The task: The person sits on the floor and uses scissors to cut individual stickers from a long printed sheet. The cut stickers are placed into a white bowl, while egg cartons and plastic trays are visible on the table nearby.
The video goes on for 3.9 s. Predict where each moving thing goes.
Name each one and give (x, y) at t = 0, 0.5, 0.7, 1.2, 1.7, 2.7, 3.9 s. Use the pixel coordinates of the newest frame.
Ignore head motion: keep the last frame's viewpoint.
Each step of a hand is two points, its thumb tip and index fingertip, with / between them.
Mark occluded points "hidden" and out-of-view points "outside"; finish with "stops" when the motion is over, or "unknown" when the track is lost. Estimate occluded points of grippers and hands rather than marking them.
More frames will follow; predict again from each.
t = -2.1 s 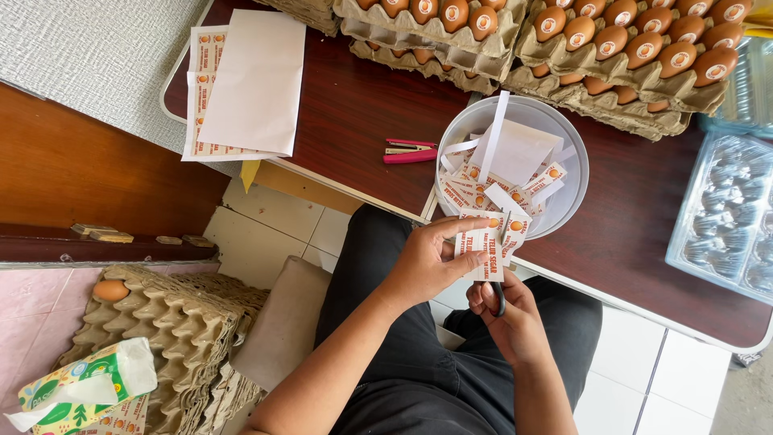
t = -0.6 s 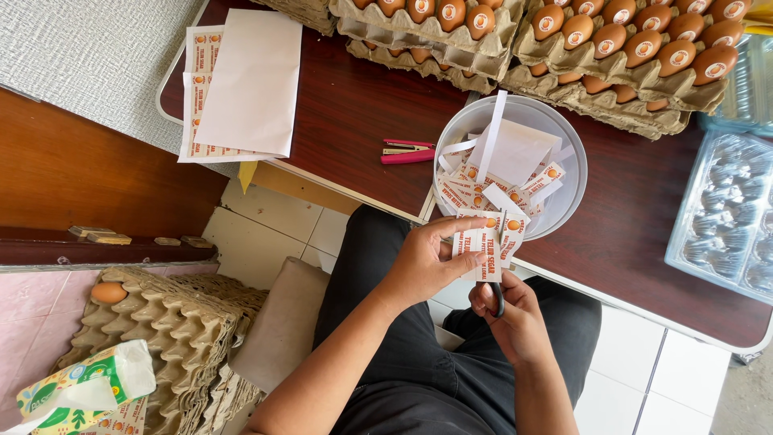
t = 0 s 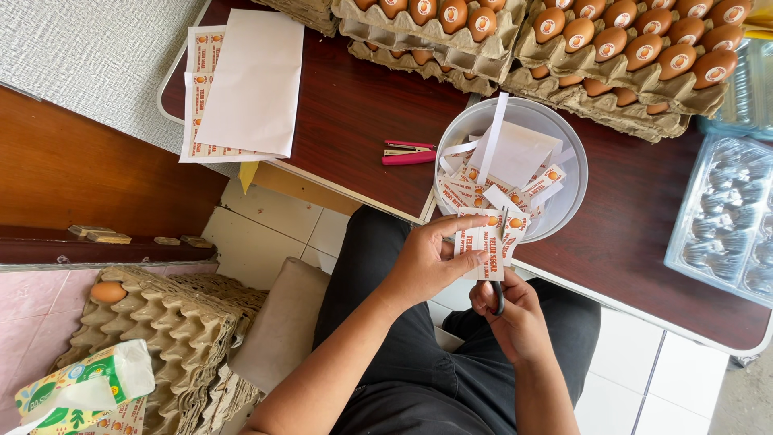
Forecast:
black-handled scissors: (496, 284) (495, 277) (497, 272) (497, 263) (499, 261) (503, 242) (481, 278)
short printed sticker piece: (479, 243) (477, 236) (477, 230) (479, 220) (478, 217) (476, 210) (464, 185)
single printed sticker: (513, 234) (510, 226) (510, 221) (513, 212) (511, 212) (518, 211) (518, 211)
left hand: (485, 256)/(491, 218) (482, 247)/(487, 211) (482, 242)/(488, 205) (485, 232)/(489, 195) (483, 229)/(487, 193) (480, 221)/(483, 186) (460, 222)/(460, 195)
right hand: (483, 287)/(481, 289) (482, 279)/(483, 284) (482, 273)/(487, 281) (484, 265)/(488, 274) (486, 263)/(482, 264) (489, 254)/(486, 257) (460, 300)/(463, 287)

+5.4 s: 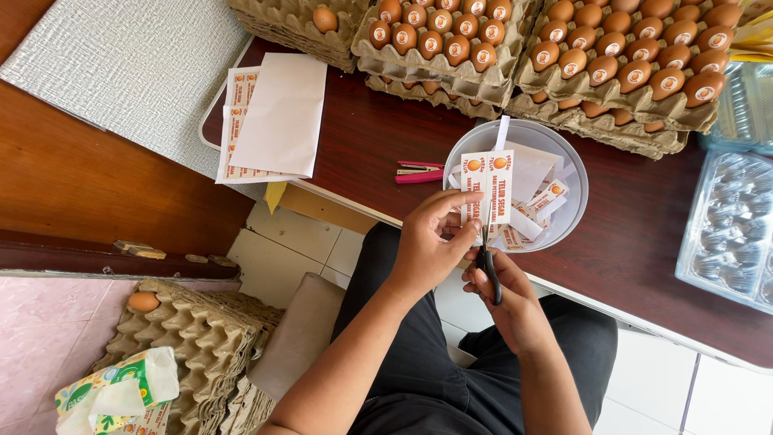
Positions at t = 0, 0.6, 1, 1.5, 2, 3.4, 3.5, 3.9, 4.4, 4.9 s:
left hand: (476, 223)/(482, 194) (477, 229)/(484, 201) (477, 231)/(484, 204) (476, 231)/(485, 205) (476, 233)/(481, 202) (478, 240)/(481, 196) stops

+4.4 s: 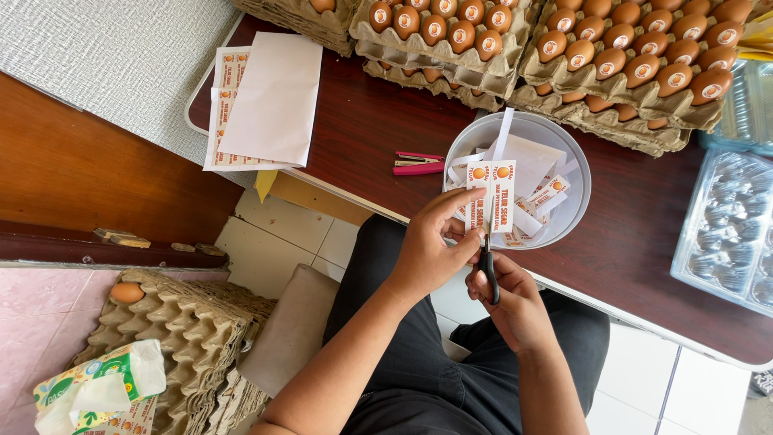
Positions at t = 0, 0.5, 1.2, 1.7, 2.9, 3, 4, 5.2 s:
short printed sticker piece: (489, 196) (490, 197) (492, 198) (493, 198) (492, 198) (492, 199) (492, 204) (493, 217)
right hand: (474, 273)/(469, 261) (474, 274)/(469, 262) (477, 274)/(471, 263) (477, 274)/(470, 262) (477, 275)/(471, 265) (477, 275)/(471, 266) (478, 283)/(475, 273) (479, 292)/(474, 286)

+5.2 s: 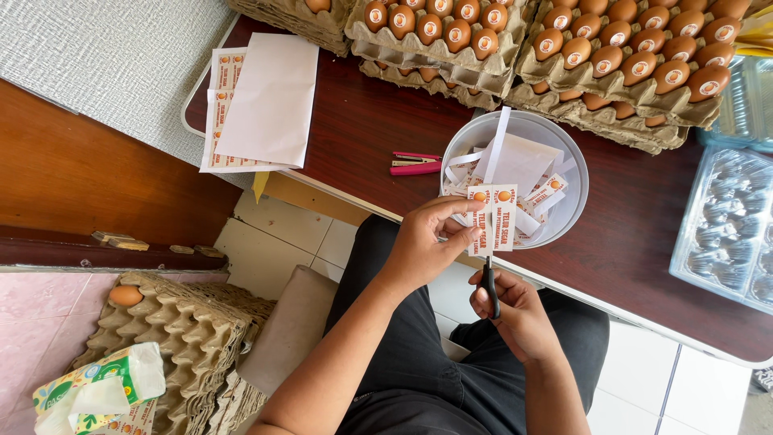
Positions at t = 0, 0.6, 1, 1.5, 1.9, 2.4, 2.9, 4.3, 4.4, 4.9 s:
short printed sticker piece: (489, 217) (490, 238) stops
left hand: (477, 232)/(482, 206) (489, 250)/(496, 221) (488, 249)/(494, 220) (485, 253)/(490, 225) (487, 251)/(492, 223) (487, 251)/(492, 224) (484, 247)/(488, 215) stops
right hand: (477, 292)/(472, 287) (490, 282)/(483, 278) (488, 280)/(485, 278) stops

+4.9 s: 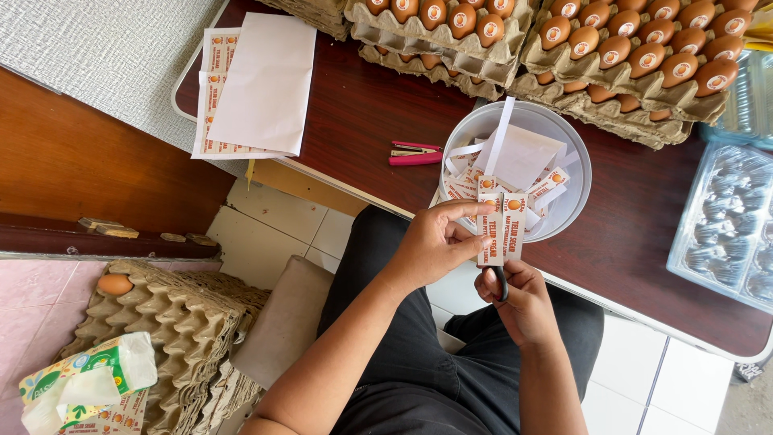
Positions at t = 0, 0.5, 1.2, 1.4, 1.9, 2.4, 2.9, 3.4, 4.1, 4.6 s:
black-handled scissors: (499, 268) (501, 269) (502, 270) (501, 270) (501, 266) (505, 243) (514, 264) (521, 271) (553, 244) (556, 322)
short printed sticker piece: (490, 230) (490, 233) (491, 234) (491, 235) (488, 233) (475, 220) (471, 230) (487, 258) (506, 213) hidden
left hand: (482, 243)/(488, 211) (482, 246)/(489, 214) (483, 248)/(489, 216) (482, 248)/(488, 217) (482, 248)/(489, 217) (473, 231)/(477, 199) (473, 240)/(475, 220) (474, 244)/(477, 231) (482, 260)/(478, 245) (535, 192)/(543, 175)
right hand: (484, 272)/(484, 271) (485, 272)/(483, 270) (485, 271)/(483, 269) (486, 272)/(483, 270) (484, 270)/(481, 267) (491, 261)/(488, 246) (488, 279)/(487, 259) (490, 284)/(505, 269) (522, 246)/(535, 238) (527, 325)/(539, 317)

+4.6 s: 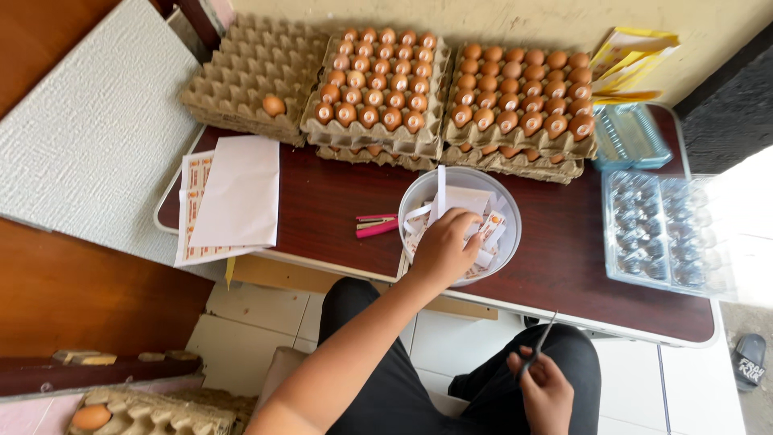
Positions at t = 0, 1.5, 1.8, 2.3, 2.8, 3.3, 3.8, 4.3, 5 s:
black-handled scissors: (536, 350) (517, 353) (517, 354) (516, 354) (550, 280) (554, 235) (562, 235) stops
long printed sticker strip: (466, 202) (496, 174) (497, 168) (494, 154) (478, 205) (428, 217) (426, 221) (420, 212) (459, 239)
left hand: (477, 235)/(480, 220) (495, 190)/(515, 176) (487, 182)/(509, 172) (482, 161)/(493, 145) (466, 167)/(477, 181) (437, 181)/(424, 185) (415, 197)/(410, 195) (393, 210)/(403, 190) (513, 284)/(492, 267)
right hand: (511, 360)/(521, 350) (496, 360)/(505, 355) (496, 361)/(507, 355) (496, 362)/(506, 355) (520, 284)/(534, 271) (531, 248)/(524, 230) (543, 252)/(522, 233) (529, 244)/(538, 235) (532, 245)/(533, 236)

